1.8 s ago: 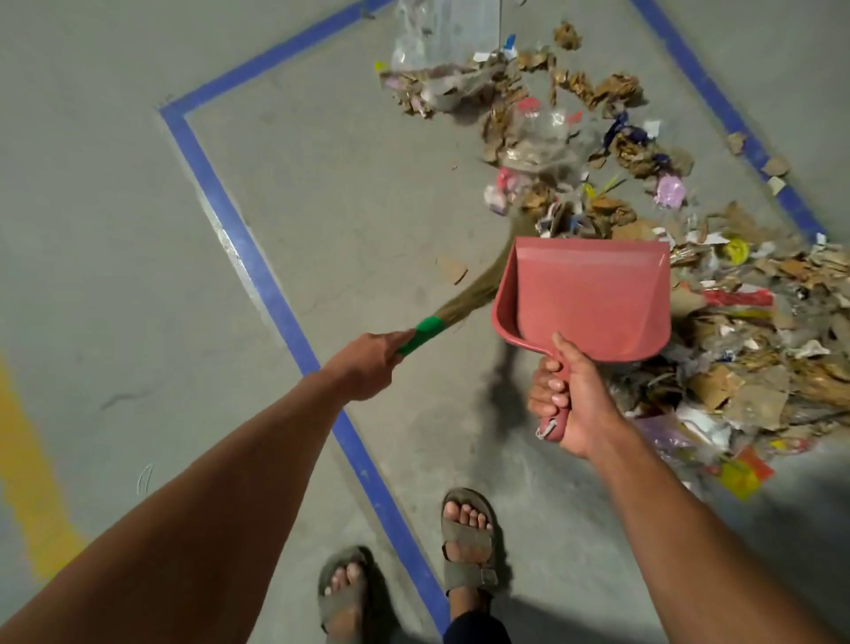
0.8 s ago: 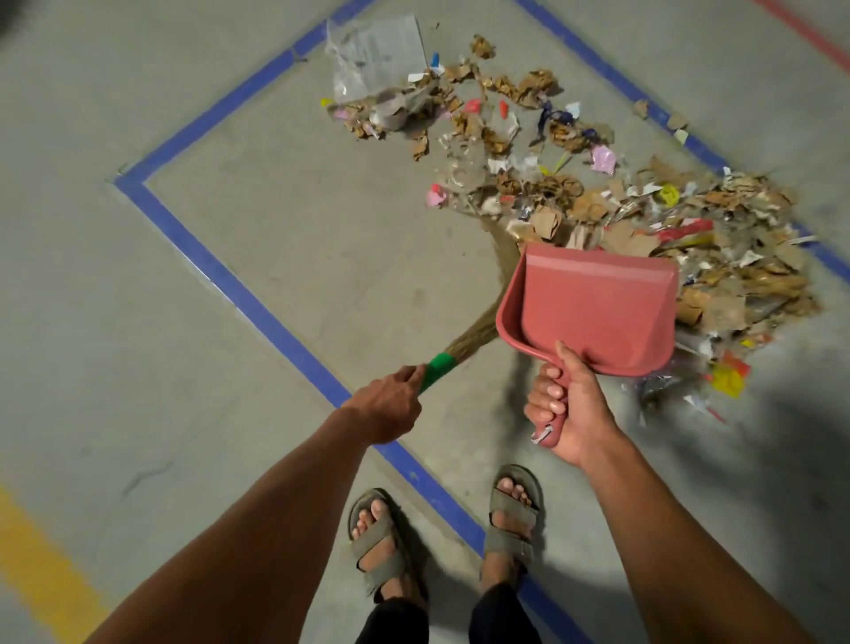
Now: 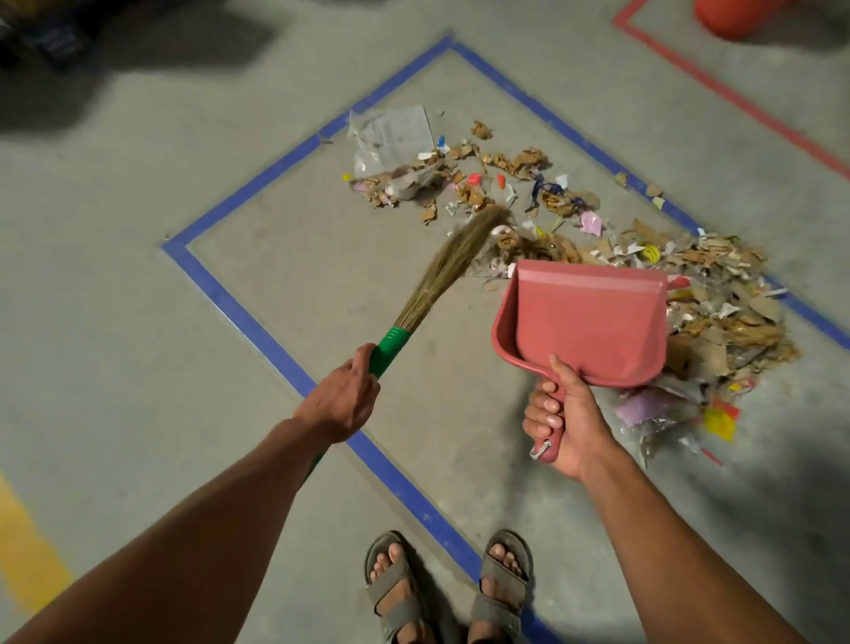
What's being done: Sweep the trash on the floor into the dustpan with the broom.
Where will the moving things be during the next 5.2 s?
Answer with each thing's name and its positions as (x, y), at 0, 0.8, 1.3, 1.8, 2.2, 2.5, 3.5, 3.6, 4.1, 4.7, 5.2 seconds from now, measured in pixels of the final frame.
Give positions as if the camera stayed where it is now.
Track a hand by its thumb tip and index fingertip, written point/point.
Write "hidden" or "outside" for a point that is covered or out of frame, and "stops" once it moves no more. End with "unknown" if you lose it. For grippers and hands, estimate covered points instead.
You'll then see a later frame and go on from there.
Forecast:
grass broom with green handle: (401, 331) (288, 150) (347, 177) (337, 176) (340, 219) (397, 221) (449, 168) (444, 149) (476, 70) (518, 61) outside
red plastic dustpan: (583, 324) (431, 161) (430, 151) (451, 167) (454, 190) (462, 176) (526, 150) (529, 134) (566, 77) (594, 42) outside
pile of paper, cardboard and plastic scraps: (624, 272) (512, 185) (524, 193) (529, 187) (546, 217) (564, 219) (604, 199) (604, 181) (605, 137) (628, 66) (604, 24)
left hand: (378, 375)/(376, 349) (290, 210)/(279, 199) (330, 206)/(331, 203) (310, 218)/(313, 199) (322, 249)/(324, 236) (357, 251)/(370, 231) (405, 193)/(420, 174) (397, 174)/(413, 152) (461, 92)/(460, 95) (473, 76)/(488, 59) outside
right hand: (548, 355)/(552, 389) (410, 197)/(410, 219) (414, 182)/(414, 198) (432, 197)/(431, 215) (436, 219)/(433, 236) (444, 206)/(441, 226) (505, 178)/(502, 195) (508, 162)/(505, 178) (541, 105)/(539, 119) (566, 66)/(560, 79) outside

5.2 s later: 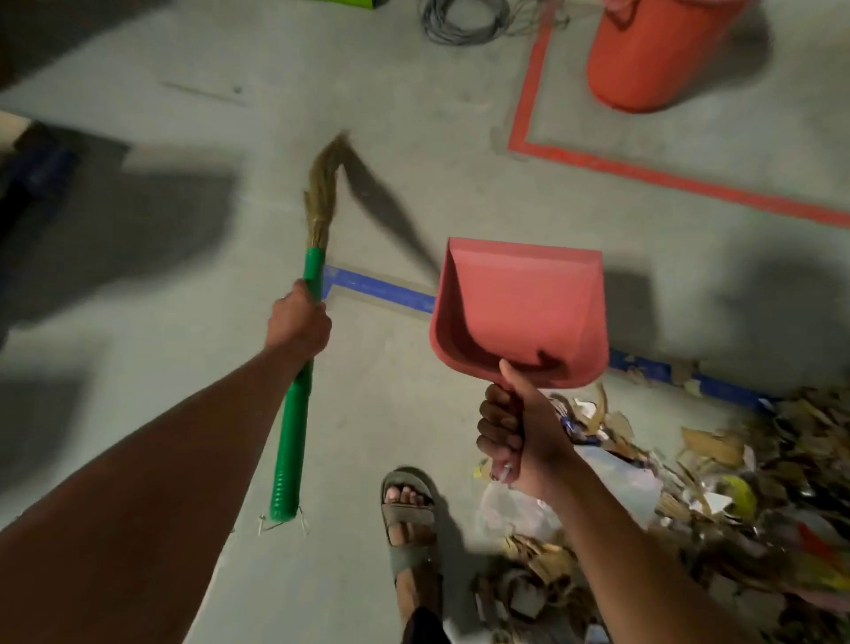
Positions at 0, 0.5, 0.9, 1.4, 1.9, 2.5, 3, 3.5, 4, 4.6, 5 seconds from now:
grass broom with green handle: (316, 250) (432, 299) (470, 299) (641, 500) (704, 460) (815, 626) outside outside outside outside outside
red plastic dustpan: (521, 313) (521, 283) (600, 332) (824, 622) outside outside outside outside outside outside outside
pile of paper, cardboard and plastic scraps: (671, 524) (636, 437) (737, 529) outside outside outside outside outside outside outside outside
left hand: (316, 308)/(308, 298) (384, 340)/(395, 314) (429, 345)/(437, 315) (546, 523)/(576, 496) (659, 516)/(662, 479) outside/(767, 642) outside outside outside outside outside
right hand: (497, 364)/(510, 406) (500, 325)/(503, 353) (566, 376)/(569, 413) outside outside outside outside outside outside outside outside

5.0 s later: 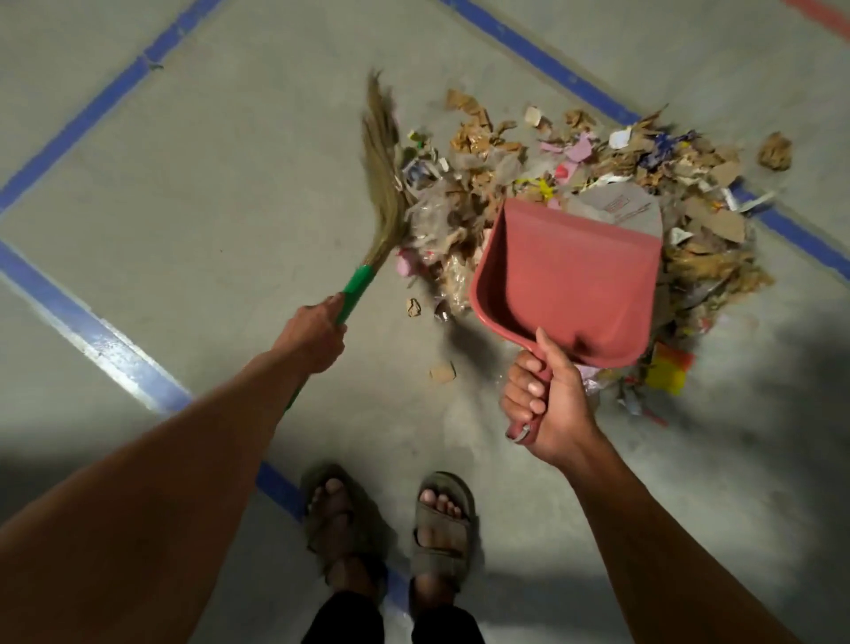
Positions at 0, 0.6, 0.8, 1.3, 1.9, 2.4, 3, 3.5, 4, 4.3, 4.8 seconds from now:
grass broom with green handle: (367, 270) (515, 269) (487, 234) (390, 332) (480, 289) (441, 252) (345, 89) (444, 133) (387, 88) (285, 70) (104, 73)
red plastic dustpan: (568, 283) (685, 304) (713, 306) (650, 301) (679, 292) (656, 245) (614, 86) (548, 102) (503, 22) outside outside
pile of paper, cardboard and plastic scraps: (578, 246) (659, 238) (673, 232) (648, 247) (669, 247) (672, 225) (628, 158) (591, 173) (589, 81) (553, 37) (474, 43)
left hand: (341, 321)/(344, 294) (453, 330)/(482, 281) (434, 316)/(451, 260) (382, 391)/(378, 356) (435, 365)/(447, 313) (389, 331)/(401, 279) (337, 149)/(337, 136) (399, 167)/(412, 145) (326, 152)/(347, 99) (238, 152)/(244, 94) (122, 130)/(118, 121)
right hand: (535, 331)/(536, 370) (628, 353)/(627, 402) (650, 360)/(647, 409) (600, 359)/(604, 410) (621, 351)/(625, 405) (600, 317)/(605, 369) (571, 159)/(570, 195) (516, 149)/(512, 177) (476, 93)/(476, 120) (390, 66)/(396, 97) (277, 56)/(285, 81)

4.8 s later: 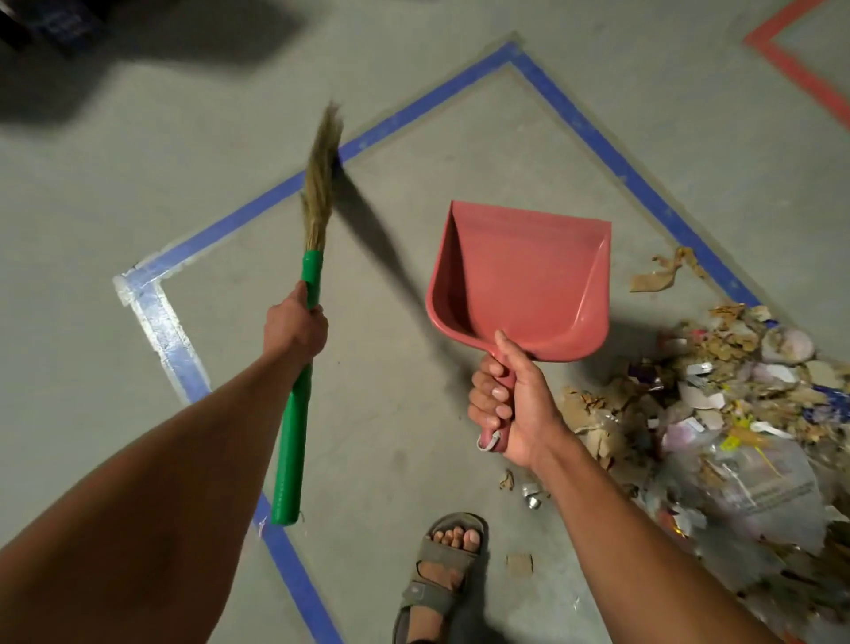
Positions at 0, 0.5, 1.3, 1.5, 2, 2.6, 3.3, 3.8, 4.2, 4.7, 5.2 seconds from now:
grass broom with green handle: (313, 252) (396, 280) (562, 354) (613, 378) (635, 476) (572, 611) outside outside outside outside outside
red plastic dustpan: (522, 281) (563, 292) (680, 375) (763, 419) outside outside outside outside outside outside outside
pile of paper, cardboard and plastic scraps: (724, 465) (724, 465) (779, 479) (825, 520) outside outside outside outside outside outside (774, 535)
left hand: (312, 307)/(308, 289) (357, 344)/(361, 309) (527, 379)/(543, 354) (552, 406)/(575, 376) (579, 510)/(591, 472) outside/(539, 621) outside outside outside outside outside
right hand: (495, 334)/(500, 372) (533, 342)/(537, 382) (633, 414)/(630, 452) (705, 456)/(701, 499) (820, 642)/outside outside outside outside outside outside outside

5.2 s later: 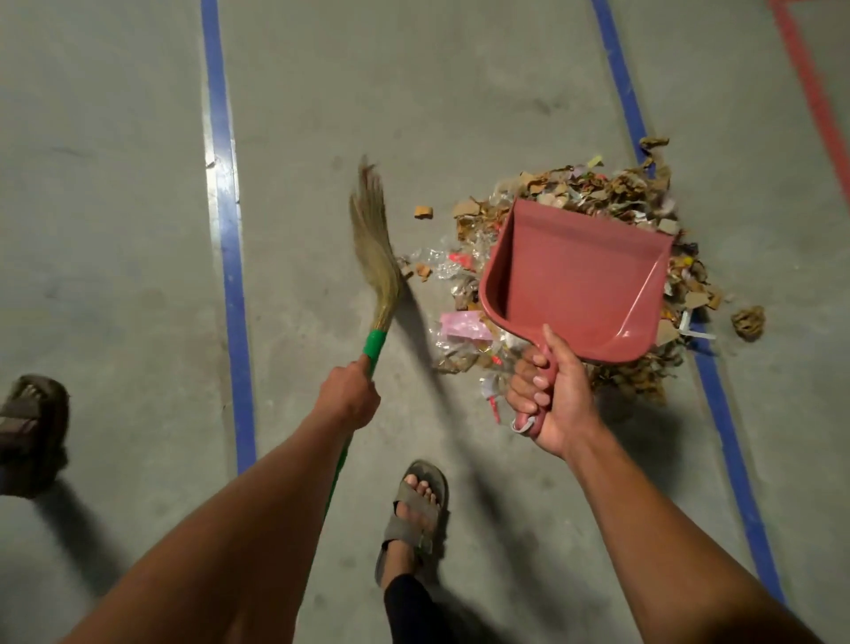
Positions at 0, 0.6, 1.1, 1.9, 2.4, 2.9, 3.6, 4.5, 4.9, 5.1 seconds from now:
grass broom with green handle: (379, 332) (479, 331) (661, 395) outside outside outside outside outside outside outside
red plastic dustpan: (579, 281) (685, 341) outside outside outside outside outside outside outside outside
left hand: (366, 380)/(365, 363) (449, 414)/(451, 365) (639, 472)/(622, 414) outside outside outside outside outside outside outside
right hand: (541, 326)/(542, 362) (636, 389)/(641, 433) (816, 445)/(828, 490) outside outside outside outside outside outside outside

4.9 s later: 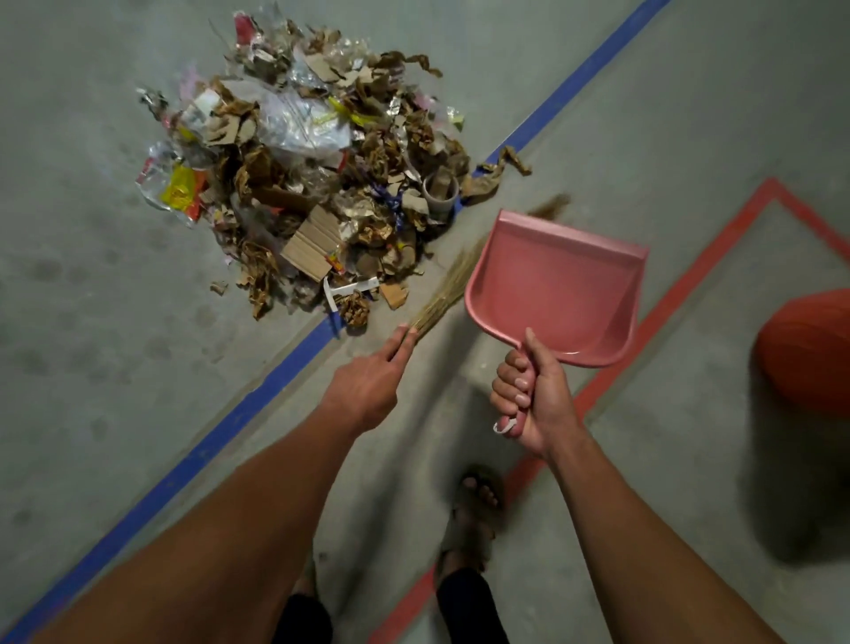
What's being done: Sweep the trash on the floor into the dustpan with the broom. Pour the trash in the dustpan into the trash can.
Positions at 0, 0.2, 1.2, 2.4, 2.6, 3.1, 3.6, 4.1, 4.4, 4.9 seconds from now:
grass broom with green handle: (410, 336) (465, 297) (405, 143) (409, 160) (427, 188) (450, 199) (496, 133) (558, 149) (659, 192) outside
red plastic dustpan: (556, 288) (605, 258) (511, 196) (468, 167) (469, 170) (487, 161) (540, 74) (630, 101) (738, 173) outside
left hand: (378, 380)/(415, 327) (446, 329)/(467, 283) (401, 181)/(399, 132) (414, 190)/(402, 154) (428, 210)/(421, 176) (451, 228)/(447, 192) (484, 185)/(488, 112) (538, 206)/(559, 129) (622, 247)/(669, 178) outside
right hand: (522, 330)/(522, 367) (573, 303)/(578, 339) (515, 227)/(535, 230) (476, 190)/(495, 192) (478, 192)/(496, 194) (491, 186)/(514, 197) (549, 112)/(582, 128) (626, 145)/(657, 176) (721, 218)/(739, 256) outside

